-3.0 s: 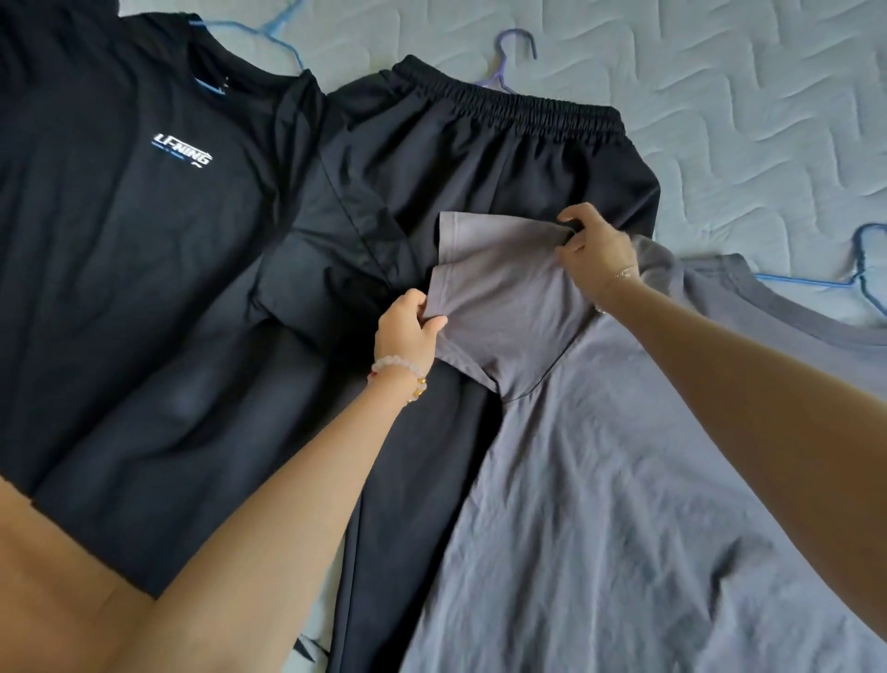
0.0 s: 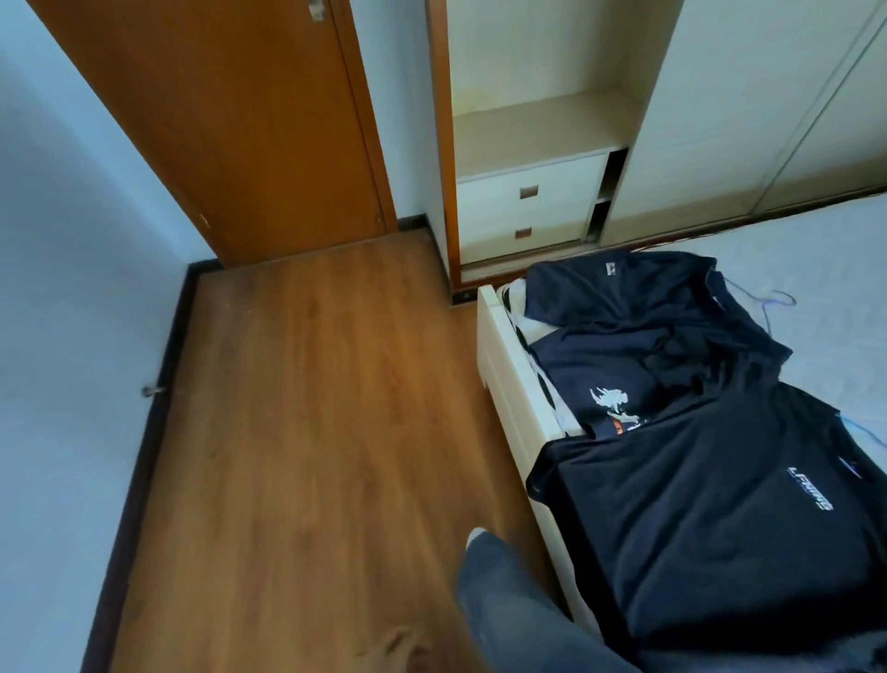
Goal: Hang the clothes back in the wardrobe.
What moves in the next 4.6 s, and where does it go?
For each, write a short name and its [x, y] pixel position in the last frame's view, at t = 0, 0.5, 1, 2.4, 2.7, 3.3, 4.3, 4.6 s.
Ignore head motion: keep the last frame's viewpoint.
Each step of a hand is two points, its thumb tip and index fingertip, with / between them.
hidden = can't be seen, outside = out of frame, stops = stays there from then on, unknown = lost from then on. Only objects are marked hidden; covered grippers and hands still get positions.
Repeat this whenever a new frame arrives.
navy shorts on a purple hanger: [644, 333] [644, 333] [644, 333] [628, 338] [624, 315] [624, 228] hidden hidden

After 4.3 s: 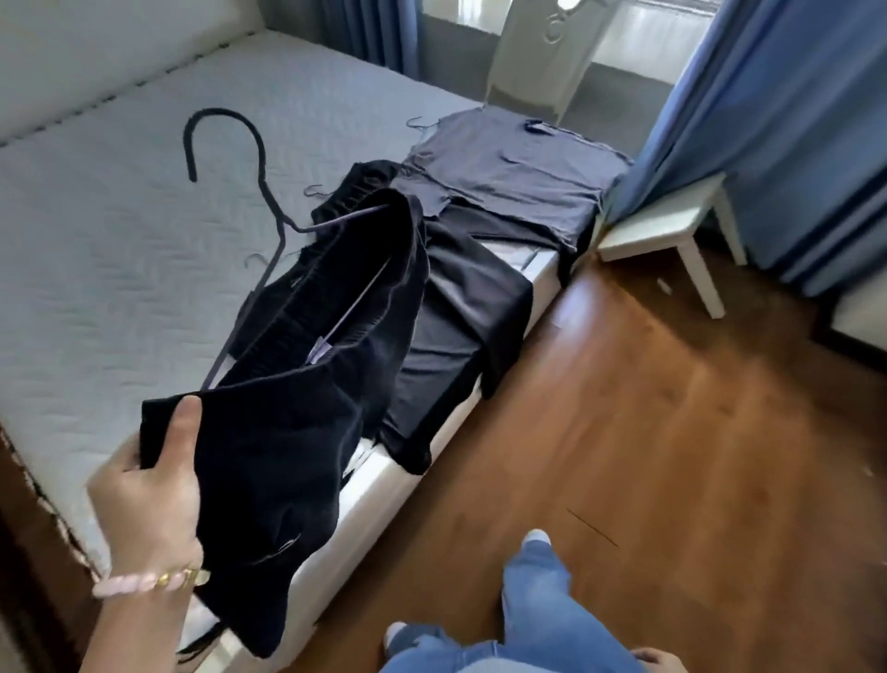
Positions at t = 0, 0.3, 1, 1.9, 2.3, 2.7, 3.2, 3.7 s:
navy shorts on a purple hanger: hidden hidden [531, 213] [490, 166] [457, 182] hidden hidden hidden

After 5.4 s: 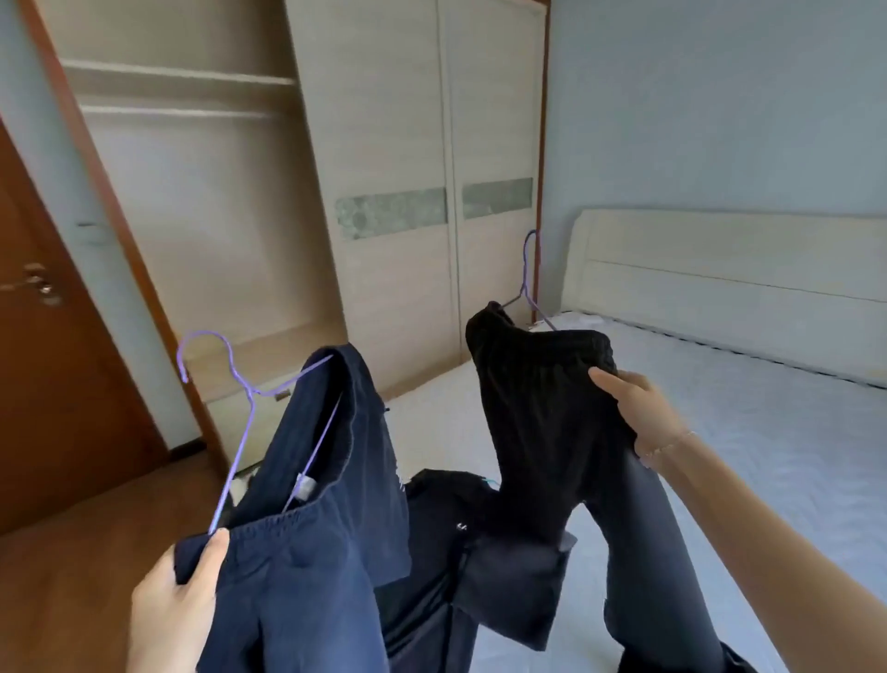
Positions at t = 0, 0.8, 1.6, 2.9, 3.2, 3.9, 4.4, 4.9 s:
navy shorts on a purple hanger: hidden outside outside hidden hidden hidden [151, 277] [173, 250]
black trousers on a purple hanger: [575, 472] outside outside hidden hidden hidden [207, 266] [215, 245]
right hand: [581, 373]/[568, 381] outside outside unknown

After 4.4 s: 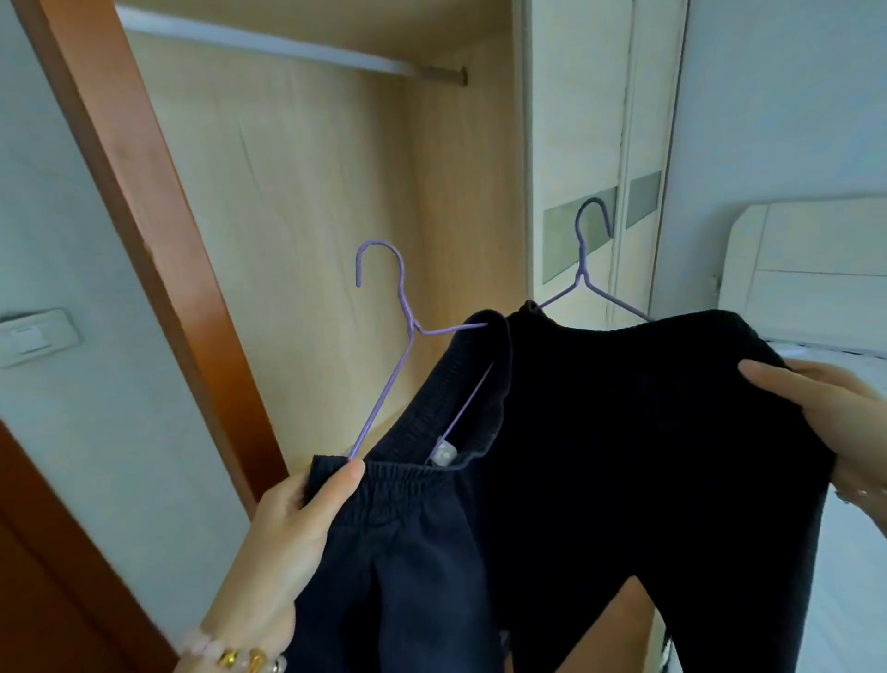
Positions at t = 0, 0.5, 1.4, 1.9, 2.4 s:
navy shorts on a purple hanger: [409, 541] [367, 389] [332, 254] [242, 217] [182, 231]
black trousers on a purple hanger: [651, 479] [504, 361] [412, 254] [324, 232] [292, 216]
left hand: [373, 453]/[375, 483] [347, 351]/[354, 359] [303, 210]/[313, 219] [235, 129]/[238, 142] [158, 117]/[145, 139]
right hand: [729, 369]/[713, 384] [533, 273]/[535, 295] [416, 199]/[411, 210] [327, 165]/[322, 180] [279, 115]/[279, 124]

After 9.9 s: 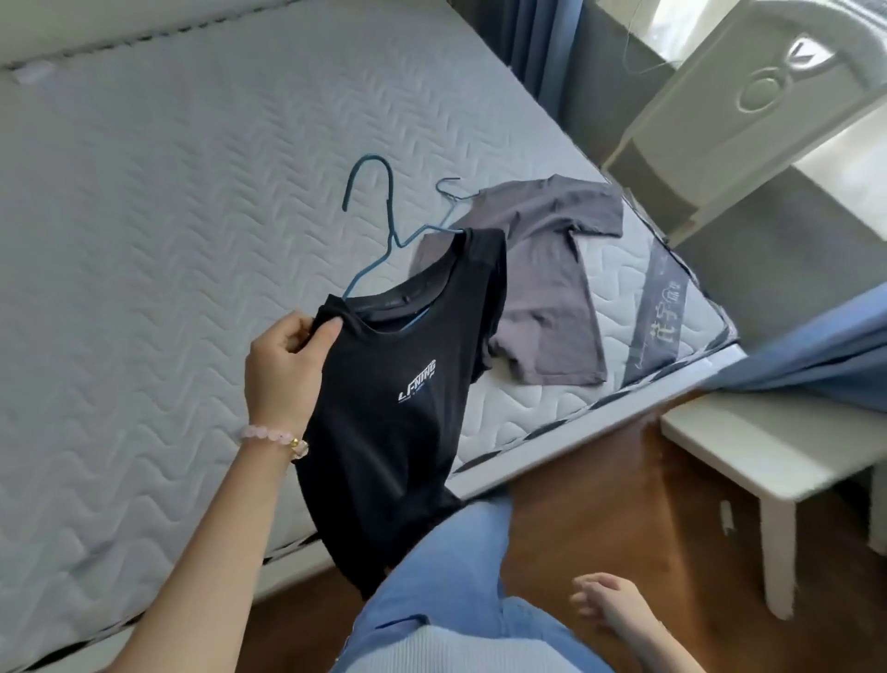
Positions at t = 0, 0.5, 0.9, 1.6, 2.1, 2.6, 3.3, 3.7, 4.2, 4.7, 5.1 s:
black Li-Ning T-shirt on a blue hanger: [395, 423] [424, 329] [468, 299] [471, 290] [471, 296] [449, 294] outside outside hidden hidden hidden
gray T-shirt on a blue hanger: [541, 278] [541, 278] [541, 278] [541, 278] [536, 286] [517, 231] [383, 390] outside outside outside outside
left hand: [334, 318]/[321, 352] [375, 264]/[368, 292] [430, 264]/[420, 292] [426, 296]/[416, 316] [428, 302]/[419, 315] [397, 316]/[402, 318] outside outside unknown
right hand: [584, 597]/[574, 602] [565, 328]/[557, 329] [546, 227]/[540, 228] [496, 193]/[490, 191] [521, 188]/[535, 195] [516, 135]/[521, 143] [315, 386]/[356, 392] outside outside unknown

